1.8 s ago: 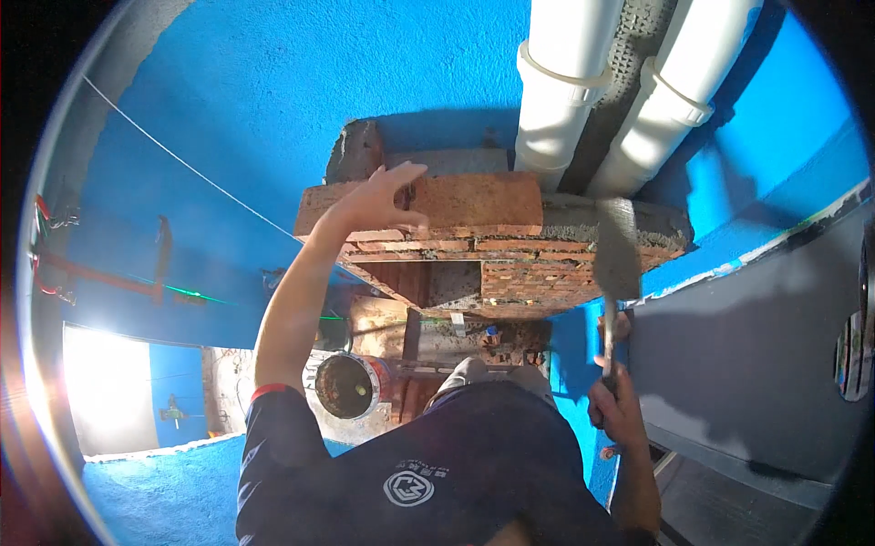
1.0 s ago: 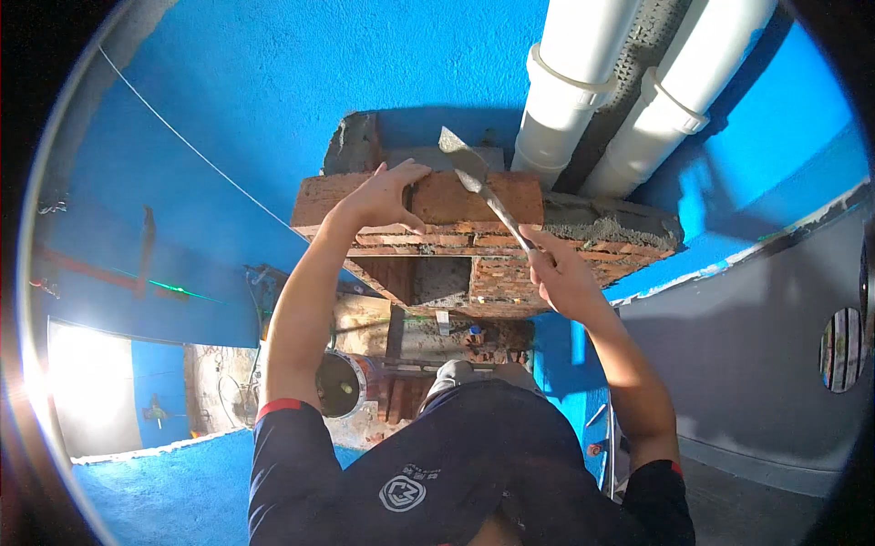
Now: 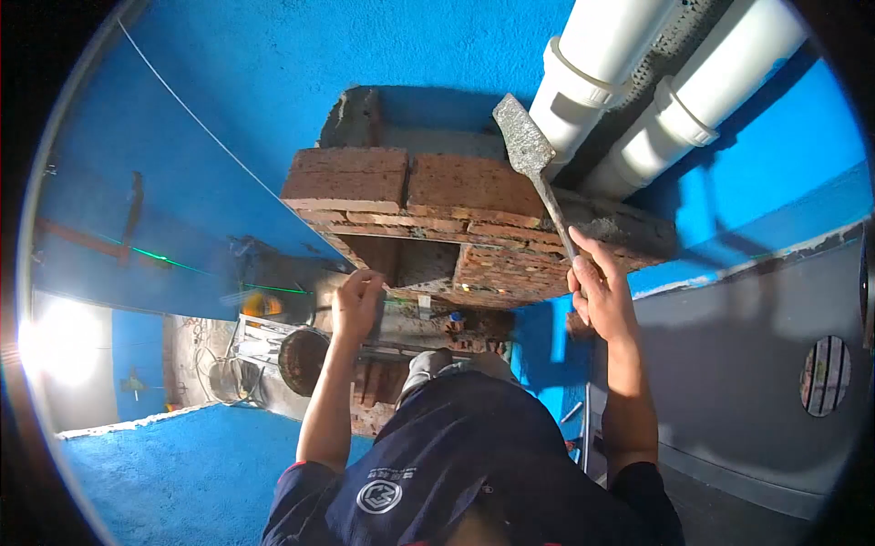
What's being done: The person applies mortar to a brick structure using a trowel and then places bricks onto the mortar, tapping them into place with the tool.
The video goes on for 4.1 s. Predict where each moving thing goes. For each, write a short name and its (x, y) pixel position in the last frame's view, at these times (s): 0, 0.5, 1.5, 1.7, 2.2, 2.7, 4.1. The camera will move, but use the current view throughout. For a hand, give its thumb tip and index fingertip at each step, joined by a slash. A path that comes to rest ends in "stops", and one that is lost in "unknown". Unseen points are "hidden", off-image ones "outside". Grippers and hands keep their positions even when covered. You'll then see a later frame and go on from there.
metal brick trowel: (529, 150) (541, 158) (533, 284) (510, 322) (493, 369) (516, 371) (493, 328)
full red brick: hidden hidden hidden hidden (402, 385) (406, 377) (387, 359)
left hand: (380, 279)/(380, 282) (406, 343)/(402, 341) (377, 395)/(373, 377) (385, 394)/(382, 387) (414, 428)/(411, 424) (423, 399)/(402, 381) (349, 368)/(371, 332)
right hand: (578, 259)/(570, 232) (587, 270)/(581, 243) (552, 363)/(556, 375) (546, 389)/(554, 397) (524, 399)/(539, 405) (535, 403)/(548, 407) (525, 375)/(539, 380)

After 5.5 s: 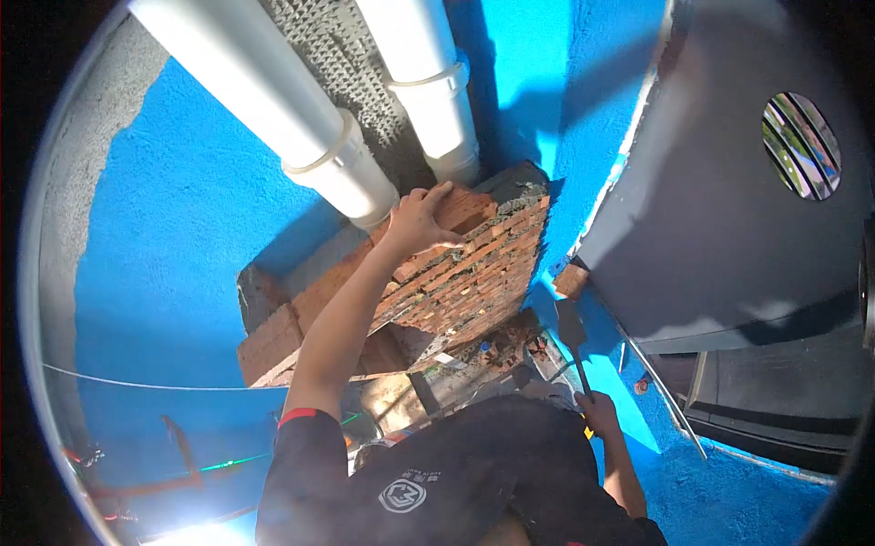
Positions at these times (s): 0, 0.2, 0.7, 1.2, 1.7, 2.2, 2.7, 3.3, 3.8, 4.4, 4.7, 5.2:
metal brick trowel: (571, 330) (564, 309) (474, 200) (447, 200) (448, 198) (443, 198) (435, 197) (440, 185) (446, 186) (478, 280) (535, 244) (503, 262)
full red brick: (444, 218) (438, 226) (433, 223) (427, 231) (432, 230) (428, 227) (422, 233) (425, 231) (421, 233) (434, 230) stops
left hand: (458, 246)/(447, 185) (445, 250)/(439, 186) (420, 266)/(411, 202) (423, 267)/(415, 201) (423, 268)/(416, 203) (420, 256)/(405, 202) (401, 254)/(388, 213) (401, 255)/(386, 217) (391, 249)/(377, 216) (427, 418)/(421, 413) (437, 463)/(435, 462) (416, 386)/(418, 385)
right hand: (577, 396)/(584, 409) (579, 382)/(585, 395) (556, 291)/(551, 256) (519, 264)/(512, 246) (521, 254)/(512, 234) (516, 258)/(508, 240) (510, 263)/(501, 243) (520, 261)/(512, 242) (524, 275)/(527, 256) (538, 300)/(551, 300) (594, 277)/(609, 291) (564, 289)/(581, 299)

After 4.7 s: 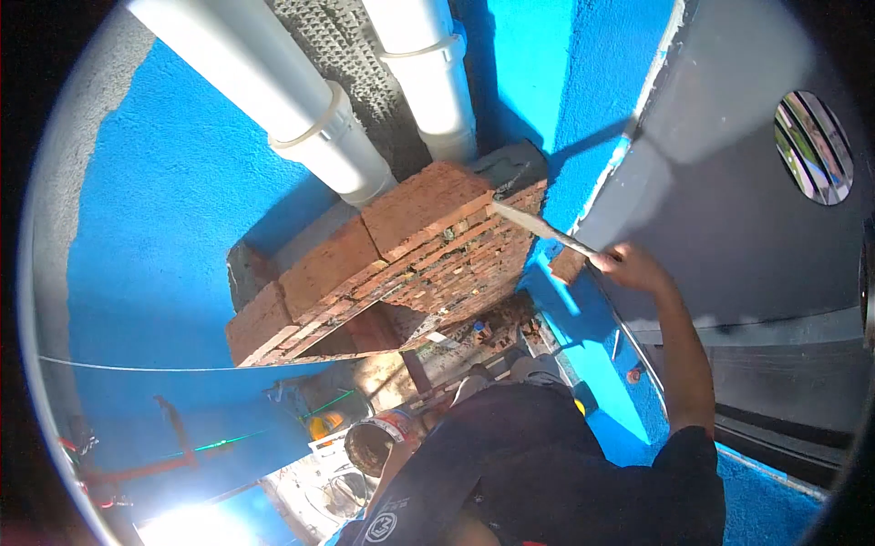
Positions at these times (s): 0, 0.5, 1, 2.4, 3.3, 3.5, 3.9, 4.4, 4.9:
metal brick trowel: (532, 225) (497, 242) (513, 242) (483, 245) (420, 257) (421, 255) (441, 250) (419, 243) (426, 244)
left hand: (425, 444)/(424, 443) (406, 366)/(408, 364) (410, 246)/(410, 220) unknown
right hand: (591, 263)/(607, 278) (560, 274)/(577, 285) (556, 314)/(557, 323) (499, 315)/(486, 330) (444, 304)/(439, 304) (443, 305)/(438, 304) (452, 303)/(447, 302) (429, 306)/(419, 309) (438, 305)/(425, 308)

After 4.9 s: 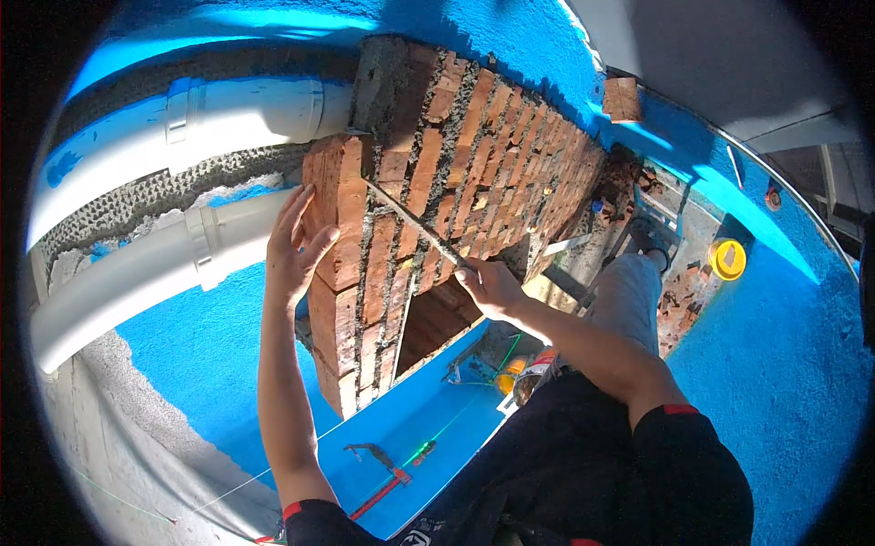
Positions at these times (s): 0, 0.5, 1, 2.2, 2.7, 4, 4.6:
metal brick trowel: (406, 216) (406, 220) (423, 237) (438, 291) (467, 170) (618, 226) (686, 293)
left hand: (335, 228)/(312, 189) (339, 228)/(314, 187) (344, 226)/(317, 183) (322, 238)/(302, 209) (500, 371)/(494, 358) (556, 315)/(553, 316) (649, 125)/(610, 98)
right hand: (459, 273)/(461, 274) (458, 274)/(463, 274) (471, 287)/(484, 287) (486, 308)/(500, 299) (485, 256)/(489, 252) (627, 281)/(636, 287) (684, 344)/(691, 356)

